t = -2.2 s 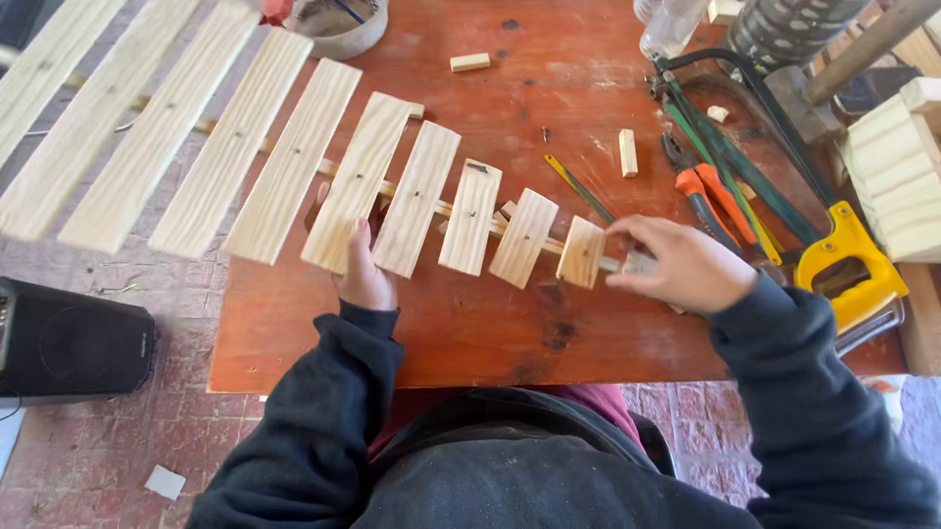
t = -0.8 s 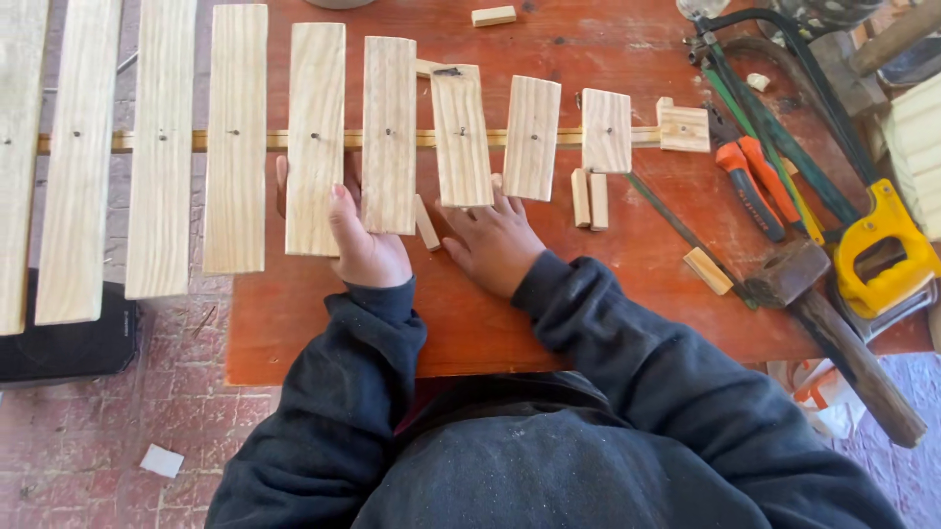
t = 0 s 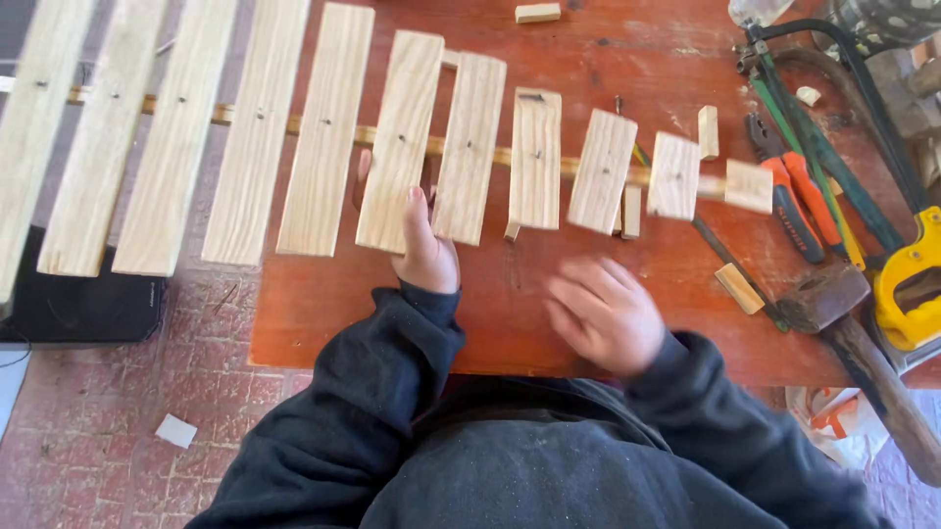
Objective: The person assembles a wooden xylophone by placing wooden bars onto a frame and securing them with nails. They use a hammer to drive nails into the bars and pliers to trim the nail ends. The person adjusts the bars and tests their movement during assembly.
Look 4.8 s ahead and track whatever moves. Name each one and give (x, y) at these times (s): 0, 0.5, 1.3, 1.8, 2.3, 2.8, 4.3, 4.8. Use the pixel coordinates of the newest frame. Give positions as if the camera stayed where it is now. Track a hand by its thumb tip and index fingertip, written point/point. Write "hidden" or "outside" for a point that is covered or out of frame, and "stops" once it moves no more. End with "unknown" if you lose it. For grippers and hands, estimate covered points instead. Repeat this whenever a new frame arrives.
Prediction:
wooden xylophone assembly: (326, 123) (378, 151) (410, 179) (405, 182) (412, 182) (415, 191) (416, 186) (423, 194)
left hand: (410, 195)/(390, 183) (457, 207)/(415, 179) (447, 270)/(444, 254) (438, 257)/(466, 263) (455, 264)/(471, 266) (502, 329)/(522, 299) (467, 272)/(493, 244) (505, 277)/(515, 280)
right hand: (549, 305)/(552, 281) (710, 214)/(704, 196) (718, 217)/(713, 197) (719, 212)/(714, 194) (725, 212)/(721, 198) (745, 229)/(737, 195) (679, 218)/(669, 187) (691, 211)/(683, 201)

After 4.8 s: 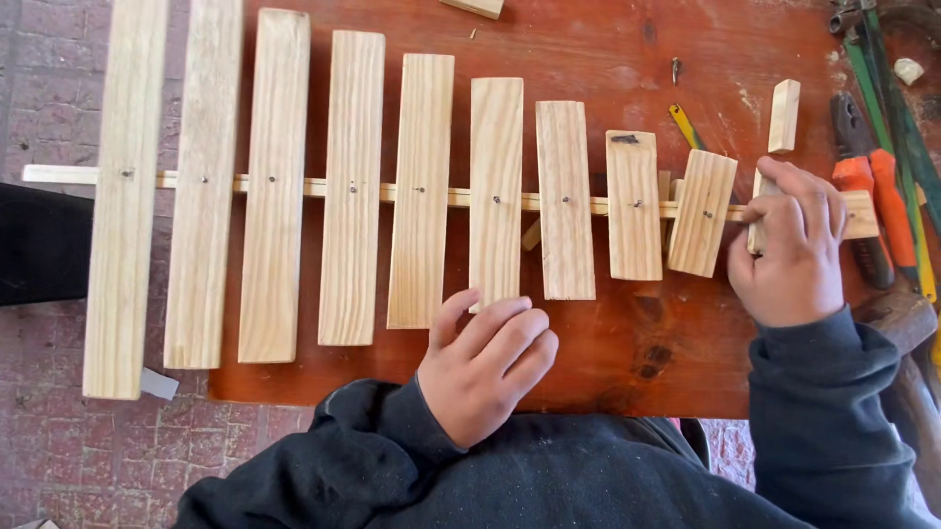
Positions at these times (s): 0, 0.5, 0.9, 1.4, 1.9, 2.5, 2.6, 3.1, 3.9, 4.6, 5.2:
orange-handled pliers: (868, 179) (868, 179) (868, 179) (868, 179) (868, 179) (868, 179) (868, 179) (870, 174) (936, 132) (577, 337) (580, 300)
left hand: (531, 330)/(544, 335) (475, 335)/(490, 288) (522, 262)/(519, 146) (522, 249)/(527, 148) (502, 221)/(523, 183) (509, 249)/(531, 153) (508, 248)/(532, 155) (504, 248)/(525, 161) (500, 245)/(516, 162) (702, 405)/(660, 279) (580, 459)/(574, 381)
right hand: (758, 230)/(753, 220) (752, 247)/(752, 254) (742, 255)/(747, 261) (748, 255)/(749, 258) (751, 259)/(750, 261) (777, 281)/(788, 264) (835, 297)/(846, 285) (871, 271)/(890, 235) outside (646, 433)/(625, 386) (614, 373)/(611, 321)

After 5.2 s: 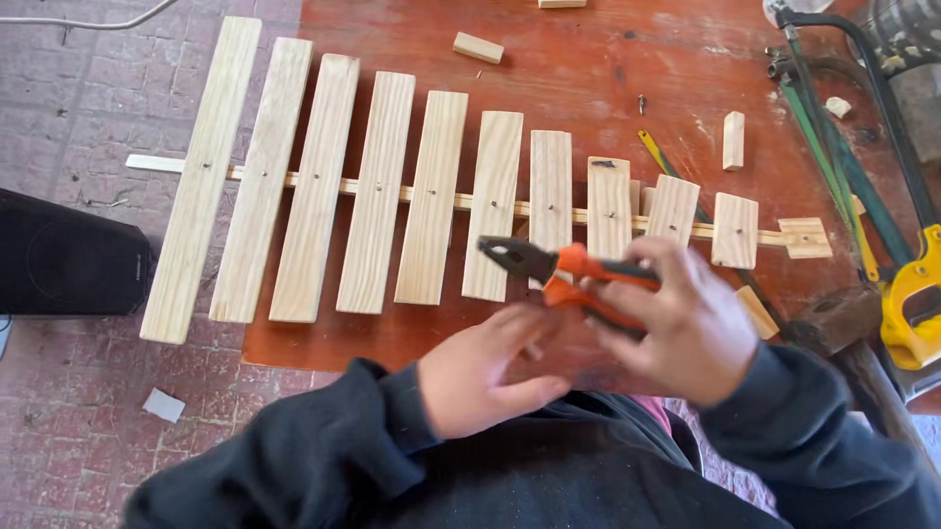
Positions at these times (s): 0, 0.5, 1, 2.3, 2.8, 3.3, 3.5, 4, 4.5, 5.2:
orange-handled pliers: (566, 275) (576, 222) (566, 221) (541, 221) (525, 214) (518, 211) (521, 206) (513, 203) (510, 216) (525, 238)
left hand: (563, 385)/(560, 336) (486, 238)/(473, 154) (496, 238)/(489, 148) (500, 237)/(486, 145) (510, 226)/(515, 171) (500, 217)/(523, 156) (498, 217)/(524, 153) (509, 218)/(517, 158) (506, 222)/(527, 148) (504, 222)/(526, 164)
right hand: (594, 331)/(591, 286) (625, 269)/(604, 230) (605, 264)/(620, 244) (586, 252)/(602, 244) (552, 220)/(566, 206) (558, 329)/(597, 148) (563, 326)/(603, 154) (560, 344)/(556, 163) (577, 403)/(560, 203) (544, 339)/(538, 271)

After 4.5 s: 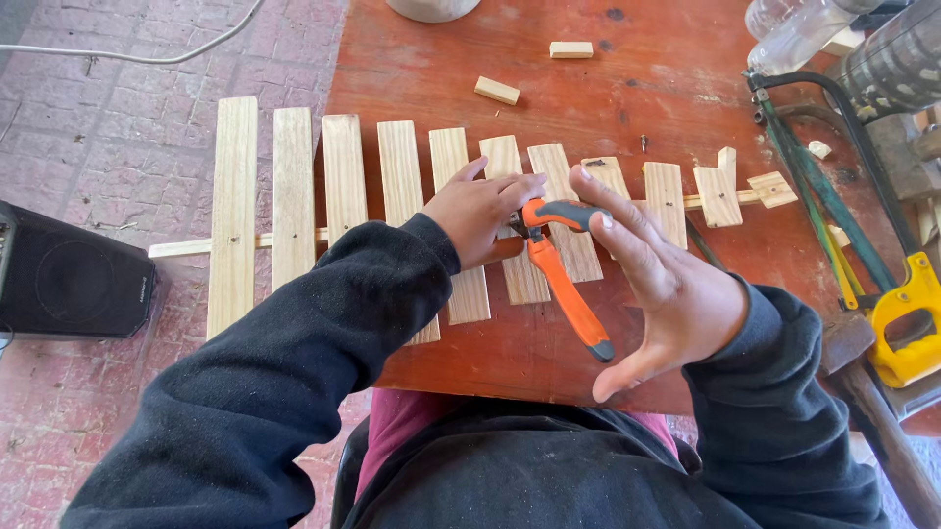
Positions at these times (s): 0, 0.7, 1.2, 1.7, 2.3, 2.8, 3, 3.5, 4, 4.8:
orange-handled pliers: (544, 235) (552, 256) (558, 238) (547, 220) (526, 154) (535, 144) (547, 140) (553, 180) (536, 199) (519, 156)
left hand: (523, 247)/(544, 182) (520, 247)/(541, 196) (531, 252)/(533, 169) (534, 252)/(520, 165) stops
right hand: (601, 406)/(593, 222) (566, 350)/(567, 284) (578, 279)/(613, 244) (562, 245)/(586, 188) (530, 129)/(522, 77) (537, 82)/(531, 80) (574, 80)/(551, 69) (588, 204)/(607, 97) (572, 227)/(590, 150) (526, 115)/(516, 82)

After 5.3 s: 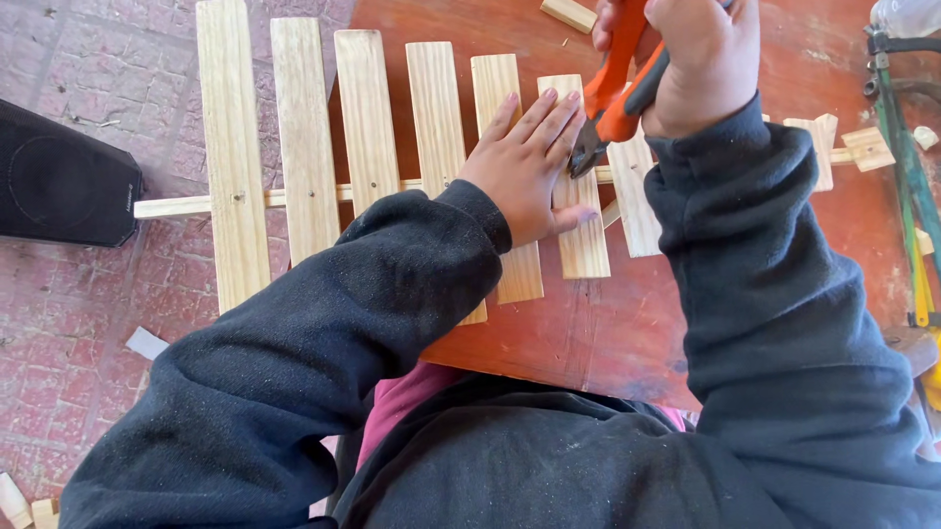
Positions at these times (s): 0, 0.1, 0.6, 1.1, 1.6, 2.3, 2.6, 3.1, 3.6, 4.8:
orange-handled pliers: (617, 96) (615, 95) (674, 134) (792, 262) (855, 237) (882, 237) (890, 232) (880, 237) (854, 232) (854, 232)
small wooden block: hidden hidden hidden hidden (808, 349) (808, 349) (808, 349) (808, 349) (808, 349) (775, 326)
left hand: (594, 213)/(582, 111) (593, 213)/(581, 111) (597, 212)/(586, 107) (602, 211)/(589, 113) (594, 231)/(586, 122) (502, 352)/(512, 290) (600, 401)/(622, 391) (659, 398)/(676, 389) (681, 401)/(688, 388) (710, 402)/(707, 391)
right hand: (647, 15)/(641, 5) (649, 1)/(634, 3) (772, 145)/outside (755, 312)/(732, 293) (801, 312)/(756, 286) (811, 323)/(804, 286) (828, 274)/(910, 240) (858, 289)/(918, 239) (939, 359)/outside (802, 361)/(810, 343)

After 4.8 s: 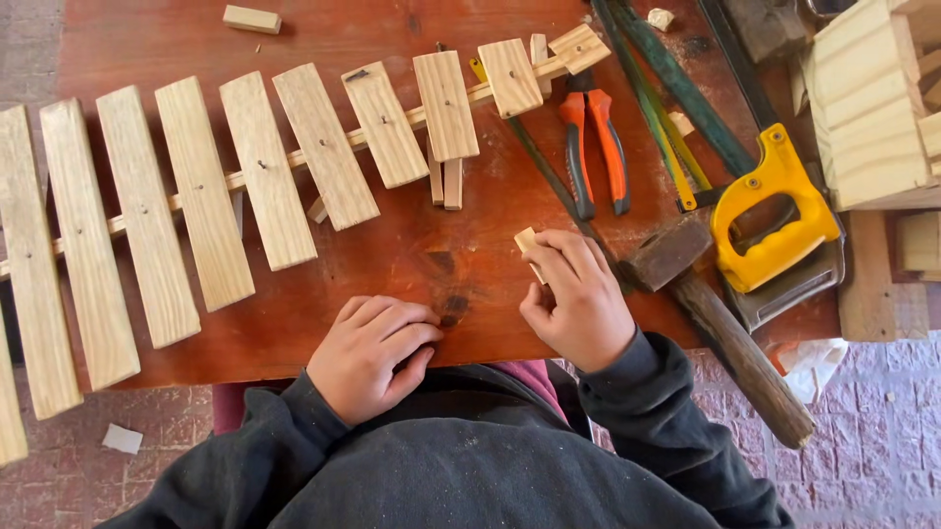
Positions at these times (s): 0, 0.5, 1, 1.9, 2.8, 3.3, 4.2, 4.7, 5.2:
small wooden block: (534, 254) (523, 242) (517, 246) (517, 246) (517, 246) (517, 246) (513, 236) (231, 176) (233, 177)
left hand: (434, 349)/(437, 338) (442, 332)/(446, 324) (418, 337)/(433, 338) (110, 250)/(133, 210) (270, 208)/(243, 111) (270, 210)/(240, 114) (138, 197)/(123, 132) (200, 230)/(173, 144) (204, 233)/(168, 148)
right hand: (534, 281)/(525, 261) (537, 275)/(506, 251) (602, 281)/(591, 261) (667, 308)/(703, 273) (653, 269)/(670, 247) (695, 312)/(717, 267) (508, 262)/(472, 224) (219, 198)/(174, 148) (214, 203)/(196, 167)

